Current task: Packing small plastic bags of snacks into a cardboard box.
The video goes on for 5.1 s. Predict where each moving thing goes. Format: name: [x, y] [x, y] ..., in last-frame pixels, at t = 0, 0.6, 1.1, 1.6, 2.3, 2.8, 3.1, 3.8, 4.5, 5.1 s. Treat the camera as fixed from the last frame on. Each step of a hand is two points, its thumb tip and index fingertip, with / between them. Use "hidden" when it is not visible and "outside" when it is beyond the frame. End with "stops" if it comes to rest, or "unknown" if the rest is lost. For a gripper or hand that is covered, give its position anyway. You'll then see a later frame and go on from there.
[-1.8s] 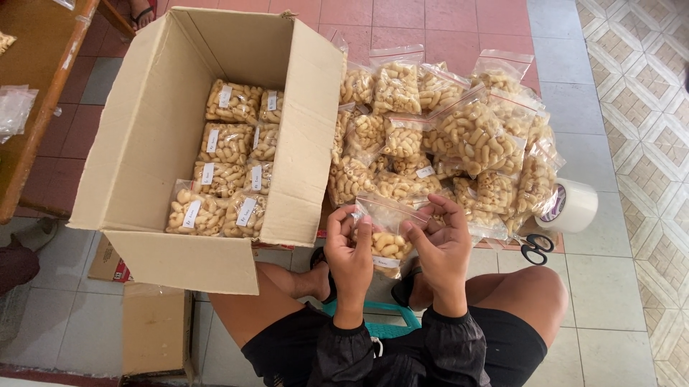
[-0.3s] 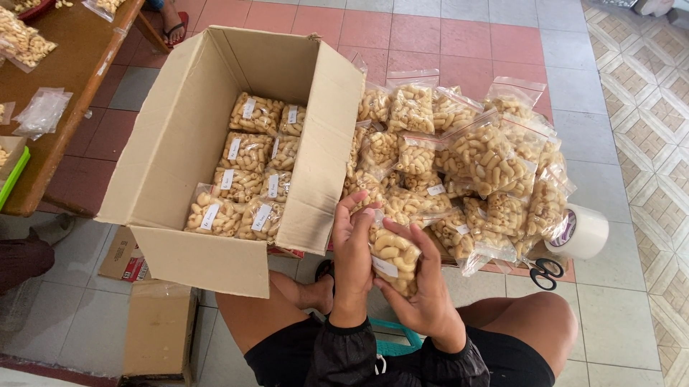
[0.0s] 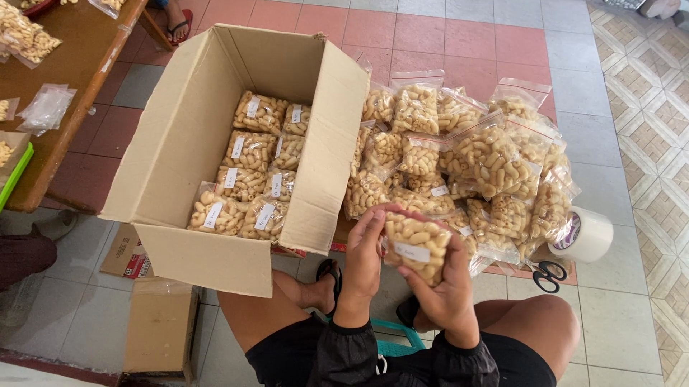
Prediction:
small labelled snack bag: [416, 246] [435, 226] [430, 218] [437, 215] [433, 216] [398, 209] [367, 198] [210, 147] [219, 175] [219, 177]
left hand: [381, 213]/[400, 213] [419, 239]/[405, 202] [414, 232]/[394, 204] [423, 238]/[403, 201] [414, 234]/[402, 203] [380, 228]/[365, 200] [364, 231]/[326, 196] [170, 163]/[147, 138] [157, 171]/[151, 140] [166, 166]/[154, 139]
right hand: [401, 271]/[434, 227] [428, 247]/[451, 213] [425, 239]/[454, 215] [436, 235]/[453, 214] [432, 236]/[456, 211] [403, 236]/[425, 199] [378, 216]/[406, 178] [230, 164]/[214, 129] [226, 174]/[228, 158] [235, 187]/[228, 153]

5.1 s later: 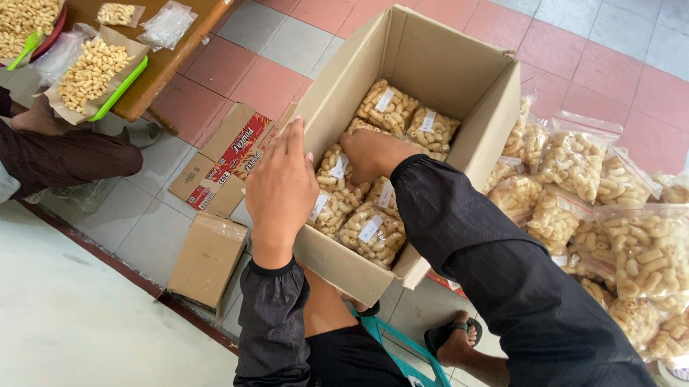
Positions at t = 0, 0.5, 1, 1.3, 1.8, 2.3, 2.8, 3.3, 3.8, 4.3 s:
left hand: [305, 156]/[300, 122] [308, 157]/[302, 122] [312, 163]/[299, 121] [311, 164]/[299, 123] [305, 162]/[299, 117] [296, 171]/[301, 117] [307, 159]/[299, 122] [541, 297]/[559, 261] [558, 346]/[572, 322] [486, 325]/[501, 309]
right hand: [349, 187]/[348, 147] [340, 175]/[346, 169] [335, 164]/[336, 155] [341, 181]/[345, 166] [329, 154]/[332, 150] [382, 172]/[389, 171] [419, 299]/[413, 261] [523, 321]/[528, 288] [576, 323]/[579, 302] [638, 365]/[655, 353]

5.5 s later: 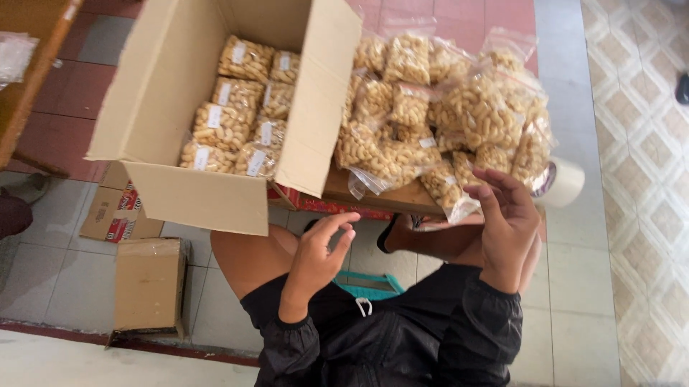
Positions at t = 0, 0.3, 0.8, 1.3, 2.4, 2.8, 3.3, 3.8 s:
left hand: [349, 233]/[358, 215] [353, 226]/[362, 207] [351, 227]/[361, 211] [351, 232]/[360, 216] [377, 202]/[386, 197] [369, 193]/[379, 187] [368, 176]/[371, 175] [382, 155]/[384, 154]
right hand: [483, 187]/[489, 173] [491, 186]/[497, 172] [491, 193]/[497, 178] [470, 190]/[475, 176] [432, 183]/[433, 174] [424, 182]/[425, 174] [421, 187]/[425, 174] [393, 189]/[417, 169]

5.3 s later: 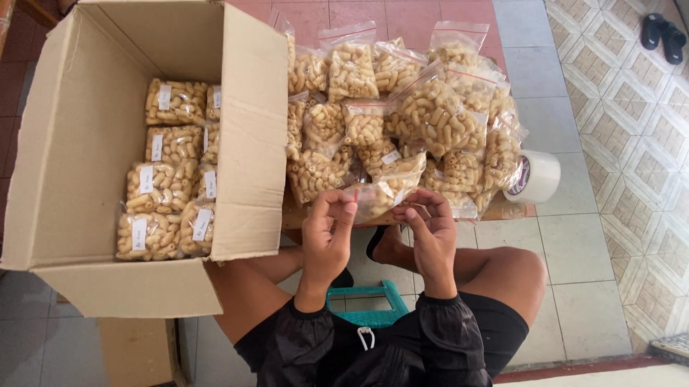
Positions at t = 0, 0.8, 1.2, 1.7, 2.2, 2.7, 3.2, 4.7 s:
small labelled snack bag: [392, 185] [375, 168] [376, 190] [378, 201] [381, 198] [375, 205] [371, 203] [373, 220]
left hand: [349, 205]/[351, 202] [336, 174]/[333, 177] [351, 188]/[351, 185] [353, 209]/[353, 200] [356, 207]/[359, 202] [348, 216]/[354, 208] [346, 213]/[351, 207] [350, 206]/[353, 205]
right hand: [409, 211]/[419, 192] [370, 221]/[393, 176] [379, 198]/[376, 186] [379, 211]/[378, 201] [387, 212]/[385, 198] [379, 219]/[376, 206] [373, 216]/[372, 202] [389, 214]/[391, 201]

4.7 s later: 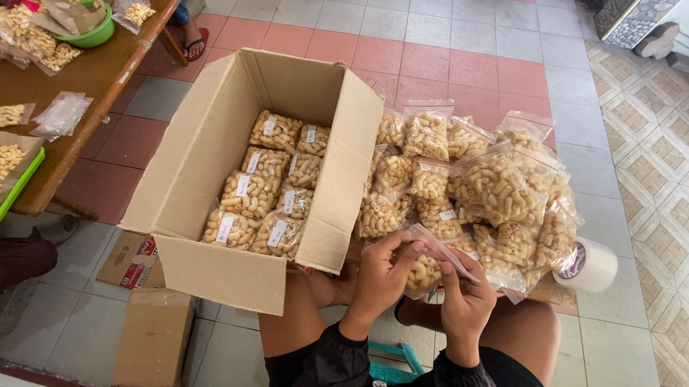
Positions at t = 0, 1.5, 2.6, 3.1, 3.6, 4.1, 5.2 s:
small labelled snack bag: [425, 267] [429, 241] [425, 238] [421, 239] [405, 243] [380, 270] [396, 268]
large zip bag of snacks: [500, 186] [500, 186] [500, 186] [500, 186] [500, 186] [500, 183] [522, 201]
small labelled snack bag: [438, 218] [438, 218] [438, 218] [438, 218] [438, 218] [438, 218] [456, 212]
left hand: [421, 244]/[419, 246] [416, 233]/[411, 241] [431, 257]/[415, 225] [426, 275]/[417, 235] [410, 249]/[403, 232] [382, 276]/[377, 258] [400, 274]/[395, 257]
right hand: [446, 263]/[449, 252] [464, 221]/[463, 217] [430, 241]/[449, 208] [438, 233]/[442, 225] [429, 234]/[427, 229] [476, 207]/[509, 165] [469, 221]/[465, 222]

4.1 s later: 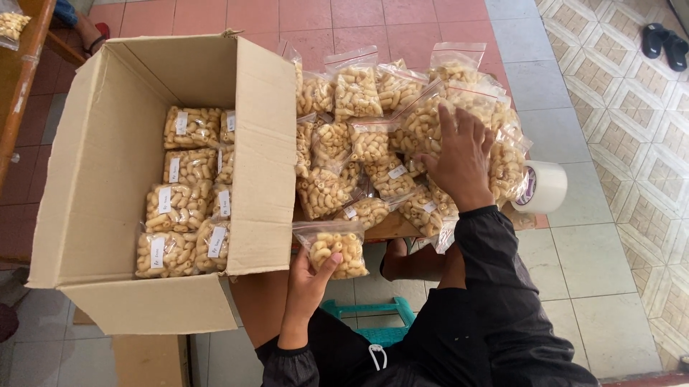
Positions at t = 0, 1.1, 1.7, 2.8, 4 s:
small labelled snack bag: [335, 249] [352, 243] [351, 234] [334, 262] [343, 240]
large zip bag of snacks: [436, 127] [457, 142] stops
small red-zip snack bag: [369, 142] [369, 142] [438, 139] [396, 142] [396, 142]
small clear snack bag: [364, 212] [364, 212] [364, 212] [347, 213] [456, 136]
left hand: [337, 256]/[331, 237] [356, 248]/[349, 231] [356, 240]/[346, 221] [341, 265]/[333, 253] [343, 242]/[332, 220]
right hand: [418, 158]/[440, 106] [415, 174]/[411, 176] [468, 118]/[468, 119] [362, 225]/[354, 200] [487, 139]/[490, 138]

